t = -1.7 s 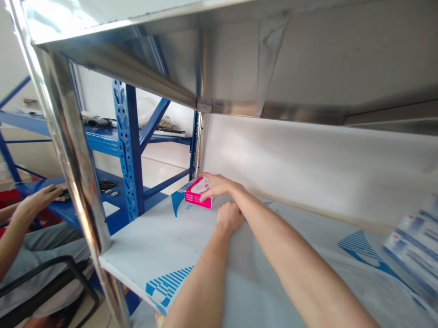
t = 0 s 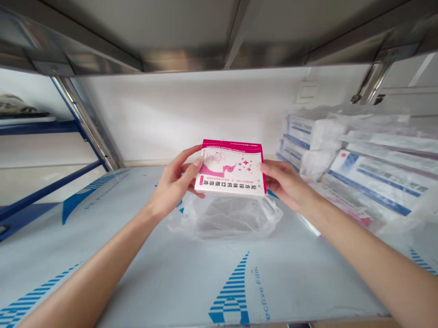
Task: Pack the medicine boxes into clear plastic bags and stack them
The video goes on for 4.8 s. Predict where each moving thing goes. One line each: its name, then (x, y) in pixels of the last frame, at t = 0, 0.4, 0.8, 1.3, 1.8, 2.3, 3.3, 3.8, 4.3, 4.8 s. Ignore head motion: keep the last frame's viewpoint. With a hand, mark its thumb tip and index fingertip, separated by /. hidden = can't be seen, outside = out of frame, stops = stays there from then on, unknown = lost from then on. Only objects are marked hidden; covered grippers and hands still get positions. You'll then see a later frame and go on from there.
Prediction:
pink and white medicine box: (231, 169) (232, 176) (235, 191) (231, 200) (231, 214) (230, 223) (230, 223) (230, 223) (230, 223) (236, 229)
clear plastic bag: (226, 217) (226, 217) (226, 217) (226, 217) (226, 217) (226, 217) (229, 221) (231, 221) (235, 216) (232, 221)
left hand: (206, 161)/(203, 148) (209, 176)/(202, 146) (208, 199)/(216, 178) (212, 198)/(215, 165) (213, 213)/(211, 200) (205, 210)/(203, 207) (185, 230)/(195, 227) (183, 221)/(174, 224) (237, 195)/(243, 174) (240, 175)/(231, 210)
right hand: (255, 167)/(246, 167) (260, 178)/(250, 165) (259, 196)/(254, 173) (254, 203)/(243, 174) (249, 203)/(238, 191) (260, 207)/(243, 192) (274, 172)/(276, 164) (259, 184)/(254, 175) (263, 167)/(271, 153) (239, 186)/(241, 182)

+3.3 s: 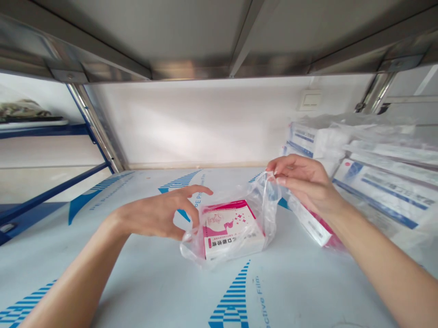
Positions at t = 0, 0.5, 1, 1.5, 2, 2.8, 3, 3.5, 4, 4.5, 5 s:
pink and white medicine box: (231, 229) (231, 229) (231, 229) (238, 236) (239, 238) (241, 240) (240, 239) (245, 229) (245, 229) (267, 248) (323, 195)
clear plastic bag: (231, 228) (233, 228) (238, 223) (234, 228) (235, 231) (242, 231) (242, 229) (244, 226) (244, 228) (262, 241) (316, 193)
left hand: (187, 235)/(197, 232) (187, 227)/(178, 229) (240, 203)/(246, 181) (243, 182)/(234, 217) (245, 192)/(243, 189) (234, 198)/(245, 202) (238, 202)/(247, 205) (222, 243)/(229, 245) (220, 231)/(225, 231) (234, 205)/(242, 188) (322, 240)/(303, 206)
right hand: (277, 180)/(279, 172) (261, 191)/(257, 182) (266, 176)/(274, 162) (242, 193)/(244, 189) (239, 207)/(241, 208) (239, 197)/(234, 191) (241, 193)/(244, 197) (255, 196)/(267, 203) (249, 198)/(236, 186) (272, 260)/(257, 200) (313, 203)/(311, 180)

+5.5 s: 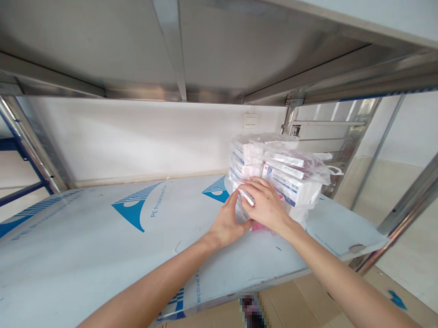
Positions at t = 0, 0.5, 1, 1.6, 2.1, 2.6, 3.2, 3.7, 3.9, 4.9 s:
left hand: (254, 222)/(243, 188) (212, 221)/(217, 201) (182, 222)/(184, 224) (182, 224)/(185, 226) (181, 225)/(184, 226) (181, 225)/(185, 226) (181, 226)/(185, 227) (181, 226)/(185, 226) (180, 227)/(185, 227) (207, 230)/(211, 231)
right hand: (245, 196)/(238, 190) (242, 196)/(239, 190) (197, 217)/(201, 222) (200, 219)/(201, 223) (203, 220)/(202, 224) (202, 218)/(200, 221) (204, 217)/(202, 219) (204, 216)/(202, 218) (205, 215)/(202, 217) (243, 193)/(248, 186)

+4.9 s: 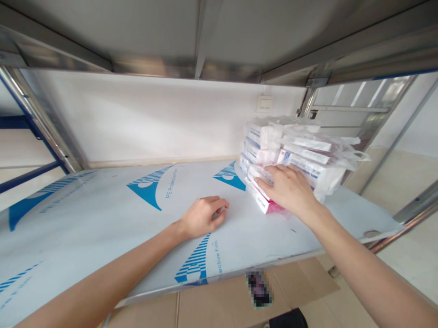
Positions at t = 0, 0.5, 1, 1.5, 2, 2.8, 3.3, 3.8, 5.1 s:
pink and white medicine box: (275, 183) (268, 186) (253, 196) (201, 199) (204, 196) (193, 188) (191, 191) (191, 191) (196, 193)
clear plastic bag: (274, 182) (265, 185) (250, 195) (199, 200) (201, 195) (194, 195) (193, 201) (191, 201) (196, 200)
left hand: (223, 211)/(227, 212) (221, 212)/(225, 214) (204, 192)/(207, 191) (179, 180)/(190, 179) (189, 206)/(185, 194) (189, 209)/(194, 187) (185, 216)/(178, 211) (168, 199)/(165, 204) (174, 189)/(181, 182)
right hand: (260, 177)/(265, 170) (259, 191)/(261, 178) (238, 187)/(233, 190) (188, 193)/(187, 204) (204, 205)/(197, 177) (202, 203)/(203, 187) (206, 207)/(209, 202) (201, 216)/(216, 218) (214, 185)/(211, 177)

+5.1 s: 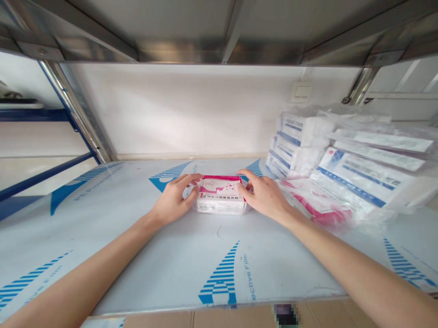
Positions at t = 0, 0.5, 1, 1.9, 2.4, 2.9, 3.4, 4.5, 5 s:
pink and white medicine box: (221, 194) (219, 193) (220, 193) (218, 190) (220, 193) (226, 185) (227, 185) (195, 177) (127, 184)
clear plastic bag: (220, 200) (218, 206) (217, 205) (212, 205) (198, 199) (216, 201) stops
left hand: (197, 187)/(203, 179) (192, 204)/(208, 182) (211, 207)/(207, 174) (209, 216)/(206, 171) (208, 213)/(202, 167) (204, 199)/(187, 156) (203, 191)/(210, 177) (173, 163)/(181, 160) (115, 194)/(121, 174)
right hand: (240, 185)/(236, 175) (238, 199)/(224, 181) (233, 190)/(228, 175) (231, 190)/(234, 167) (238, 184)/(230, 179) (237, 192)/(234, 180) (237, 193)/(235, 179) (201, 191)/(207, 156) (113, 195)/(118, 169)

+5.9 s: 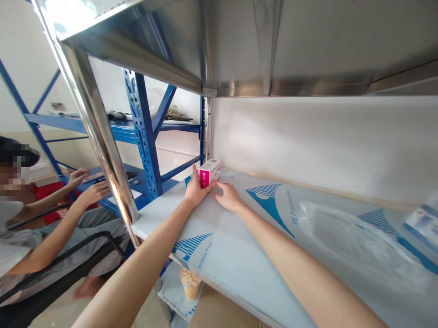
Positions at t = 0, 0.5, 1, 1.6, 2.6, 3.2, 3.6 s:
clear plastic bag: (359, 244) (357, 233) (370, 245) (424, 256) (356, 235) (343, 219) (349, 220)
left hand: (214, 183)/(197, 165) (313, 216)/(310, 206) (345, 214)/(346, 203) (374, 239)/(361, 240) (333, 208)/(312, 198) (329, 213)/(313, 190) (348, 234)/(343, 226)
right hand: (214, 193)/(213, 181) (338, 206)/(324, 202) (365, 233)/(357, 202) (421, 215)/(412, 212) (431, 215)/outside (364, 246)/(358, 243) (379, 247)/(367, 240)

